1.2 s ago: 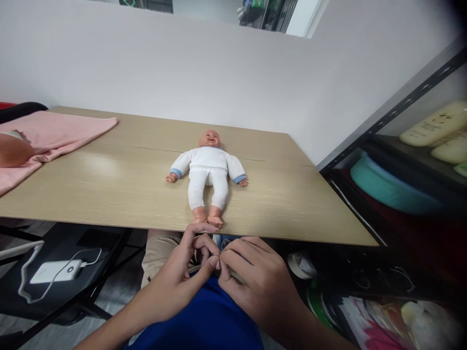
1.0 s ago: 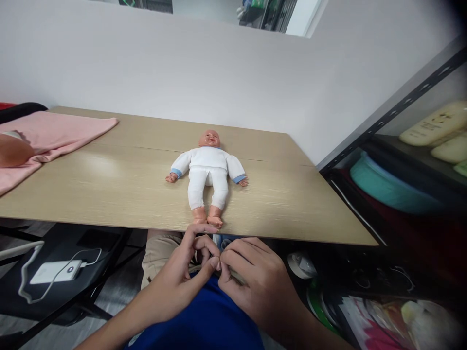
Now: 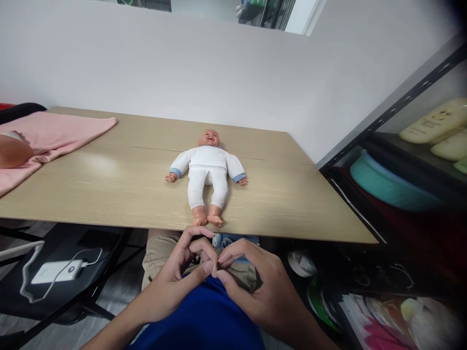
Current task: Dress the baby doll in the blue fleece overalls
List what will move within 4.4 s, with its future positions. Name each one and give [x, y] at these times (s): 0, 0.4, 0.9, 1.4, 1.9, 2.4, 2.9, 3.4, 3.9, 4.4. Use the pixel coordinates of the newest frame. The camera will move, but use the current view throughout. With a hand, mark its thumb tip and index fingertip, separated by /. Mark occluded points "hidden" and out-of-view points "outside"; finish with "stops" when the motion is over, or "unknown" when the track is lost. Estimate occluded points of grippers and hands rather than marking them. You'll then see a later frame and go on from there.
blue fleece overalls: [233, 241] [233, 241] [233, 241] [242, 247] [240, 255] [237, 257] hidden hidden [218, 276] [210, 278]
left hand: [212, 260]/[213, 237] [202, 263]/[208, 240] [194, 263]/[197, 258] unknown
right hand: [225, 270]/[223, 269] [219, 262]/[225, 269] [233, 257]/[235, 262] [236, 262]/[233, 251] [257, 254]/[257, 246] [232, 258]/[232, 261] [211, 287]/[206, 265] [216, 253]/[208, 254] [209, 268]/[199, 268] [205, 274]/[191, 275]

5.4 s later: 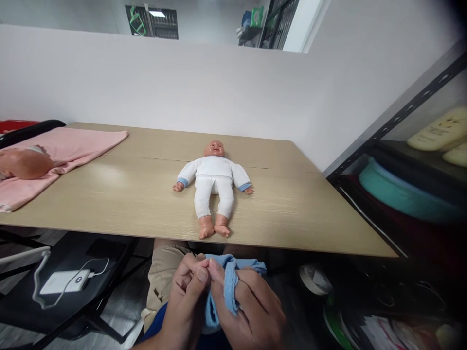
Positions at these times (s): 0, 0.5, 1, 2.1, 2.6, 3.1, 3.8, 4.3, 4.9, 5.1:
blue fleece overalls: [229, 282] [216, 297] [204, 260] [204, 273] [208, 260] [209, 254] [213, 240] [214, 229] [215, 214] [216, 214]
left hand: [201, 268]/[201, 280] [217, 277]/[228, 246] [183, 224]/[189, 226] [190, 261]/[205, 255] [189, 251]/[203, 253] [189, 248]/[208, 245] [204, 228]/[202, 220] [200, 218]/[201, 214] [199, 208]/[203, 198] [199, 211]/[203, 197]
right hand: [217, 267]/[208, 270] [201, 285]/[219, 275] unknown

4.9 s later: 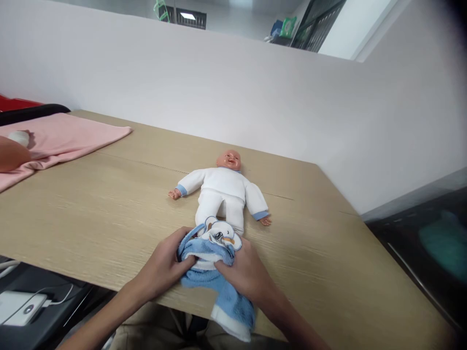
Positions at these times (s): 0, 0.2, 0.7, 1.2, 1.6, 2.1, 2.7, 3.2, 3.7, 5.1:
blue fleece overalls: [214, 268] [214, 269] [214, 273] [220, 255] [221, 255] [230, 259] [232, 259] [234, 251] [232, 246] [234, 268]
left hand: [192, 254]/[200, 237] [191, 258]/[200, 236] [186, 269]/[196, 230] [193, 246]/[194, 246] [190, 224]/[188, 216] [231, 243]/[227, 234] [227, 250]/[222, 252] [233, 239]/[237, 242] [230, 241]/[235, 245] [233, 268]/[242, 255]
right hand: [218, 259]/[206, 240] [217, 265]/[208, 235] [219, 276]/[211, 229] [216, 251]/[210, 233] [234, 249]/[228, 223] [238, 267]/[249, 256] [256, 279]/[254, 273] [259, 271]/[231, 251] [266, 272]/[231, 255] [245, 273]/[245, 258]

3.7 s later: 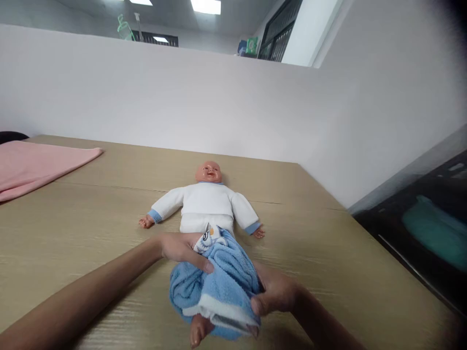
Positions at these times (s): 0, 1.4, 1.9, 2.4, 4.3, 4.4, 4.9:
blue fleece overalls: [216, 280] [224, 306] [225, 313] [222, 301] [216, 278] stops
left hand: [213, 276]/[223, 274] [221, 308]/[231, 286] [219, 318]/[229, 270] [217, 301]/[237, 258] unknown
right hand: [256, 319]/[217, 291] [238, 310]/[237, 286] [241, 320]/[248, 298] [247, 300]/[248, 276] [240, 288]/[244, 273] [237, 292]/[245, 274] [239, 288]/[242, 270]

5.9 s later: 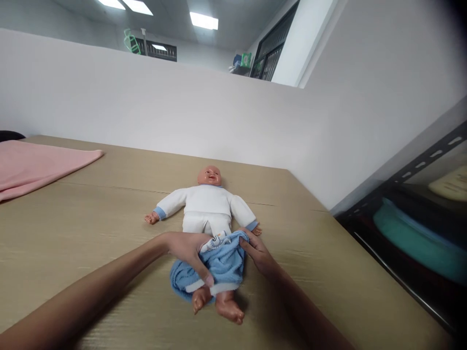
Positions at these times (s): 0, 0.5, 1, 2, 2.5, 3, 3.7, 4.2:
blue fleece overalls: [213, 264] [213, 265] [209, 267] [208, 248] [208, 247] [210, 248] [210, 236] [210, 237]
left hand: [216, 290]/[218, 275] [215, 281]/[218, 268] [192, 271]/[183, 256] [196, 215]/[192, 217] [192, 220]/[186, 224] [191, 214]/[189, 217] [192, 206]/[189, 210] [187, 208]/[188, 207]
right hand: [238, 238]/[236, 243] [239, 242]/[235, 242] [234, 246]/[233, 244] [228, 216]/[227, 217] unknown

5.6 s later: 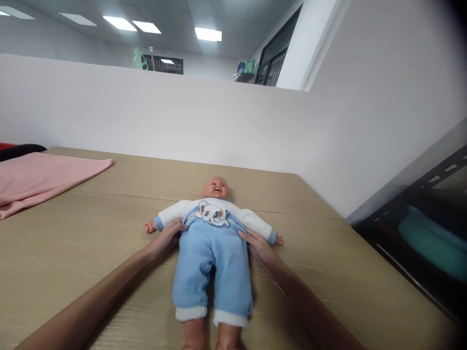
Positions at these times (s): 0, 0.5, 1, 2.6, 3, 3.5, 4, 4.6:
right hand: [238, 230]/[235, 230] [241, 224]/[236, 223] [239, 233]/[234, 235] [248, 220]/[245, 231] [248, 215]/[245, 224] [243, 218]/[244, 226] [245, 220]/[247, 215] [179, 215]/[167, 214]

